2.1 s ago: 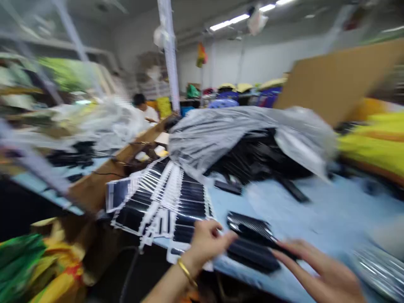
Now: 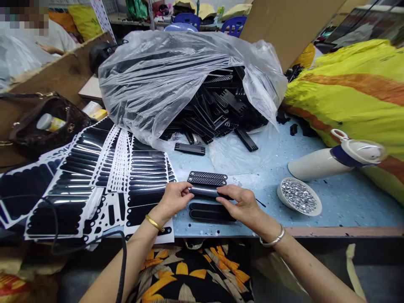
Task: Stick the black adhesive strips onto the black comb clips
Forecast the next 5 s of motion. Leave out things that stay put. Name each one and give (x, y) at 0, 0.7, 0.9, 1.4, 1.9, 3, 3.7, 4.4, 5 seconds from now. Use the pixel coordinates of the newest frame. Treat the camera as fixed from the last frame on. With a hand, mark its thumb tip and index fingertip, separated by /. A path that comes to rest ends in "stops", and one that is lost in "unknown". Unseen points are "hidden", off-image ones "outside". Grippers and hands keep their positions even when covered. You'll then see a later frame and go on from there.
left hand: (191, 195)/(195, 189) (192, 194)/(195, 189) (192, 195)/(195, 189) (193, 189)/(195, 190) (193, 188)/(193, 192) (195, 188)/(193, 193) (196, 189)/(194, 192) (193, 189)/(194, 189) (223, 198)/(224, 199)
right hand: (219, 196)/(214, 193) (218, 196)/(213, 195) (218, 196)/(213, 195) (218, 196)/(213, 196) (217, 197)/(214, 195) (220, 198)/(217, 193) (227, 200)/(228, 193) (230, 198)/(228, 194) (256, 195)/(252, 200)

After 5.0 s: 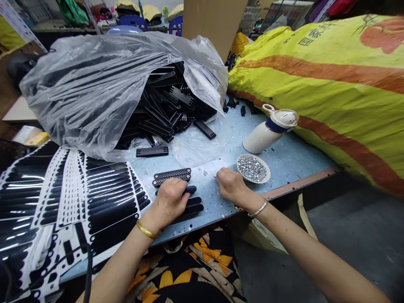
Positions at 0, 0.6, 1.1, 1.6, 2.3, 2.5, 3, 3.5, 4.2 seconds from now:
thin black pick: hidden (200, 185) (196, 185) (195, 184) (196, 184) (204, 181) (213, 165) stops
left hand: (187, 191)/(188, 191) (187, 191)/(188, 195) (187, 192)/(189, 195) (186, 190)/(187, 197) (188, 192)/(192, 192) (187, 191)/(190, 193) (187, 191)/(189, 192) (160, 187)/(160, 189) (163, 191)/(166, 191)
right hand: (219, 177)/(217, 183) (203, 184)/(198, 187) (201, 182)/(199, 190) (202, 187)/(199, 193) (199, 184)/(198, 188) (204, 177)/(203, 182) (197, 185)/(197, 187) (192, 187)/(197, 190) (191, 186)/(197, 189)

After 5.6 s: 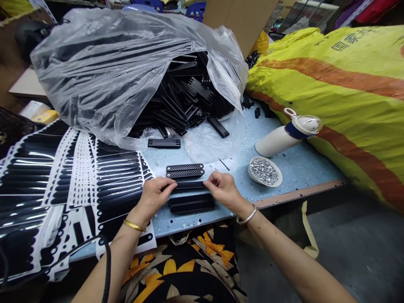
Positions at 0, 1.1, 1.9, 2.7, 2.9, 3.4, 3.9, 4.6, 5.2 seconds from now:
white sheet of black adhesive strips: (122, 195) (122, 195) (122, 195) (112, 205) (107, 209) (116, 205) (112, 200) (120, 200) (122, 197)
black adhesive strip: (189, 185) (188, 186) (187, 182) (190, 190) (188, 193) (191, 194) stops
black adhesive strip: hidden hidden hidden (95, 267) (95, 267) (95, 267) (101, 261) (166, 197) (185, 203)
left hand: (175, 184)/(177, 185) (175, 184)/(177, 185) (169, 182)/(170, 190) (100, 248)/(92, 234) (87, 258)/(91, 259) (100, 266)/(112, 250) (103, 255)/(108, 256) (92, 244)/(91, 239) (169, 186)/(163, 190)
right hand: (204, 181)/(209, 187) (191, 181)/(201, 186) (198, 176)/(208, 190) (183, 190)/(184, 186) (167, 211)/(165, 212) (134, 241)/(133, 243) (109, 252)/(126, 245) (194, 181)/(197, 186) (207, 192)/(202, 186)

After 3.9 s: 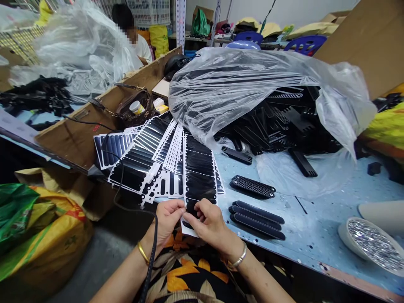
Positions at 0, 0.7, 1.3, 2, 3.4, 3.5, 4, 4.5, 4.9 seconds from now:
white sheet of black adhesive strips: (200, 178) (190, 182) stops
black adhesive strip: (199, 211) (264, 196) (298, 206) (288, 197) (283, 195) (284, 200) (269, 192) stops
black perforated comb clip: (252, 189) (252, 189) (252, 189) (252, 189) (254, 191) (254, 195) stops
left hand: (190, 210)/(189, 213) (171, 200)/(169, 197) (264, 189)/(247, 191) (268, 188)/(252, 191) (241, 189)/(240, 186) (242, 193)/(242, 189) stops
right hand: (186, 212)/(195, 216) (291, 198)/(284, 205) (301, 216)/(289, 208) (279, 206)/(270, 206) (276, 203)/(274, 202) (281, 208)/(278, 207) (274, 204)/(273, 208) (270, 204)/(271, 209) (270, 204)/(271, 209)

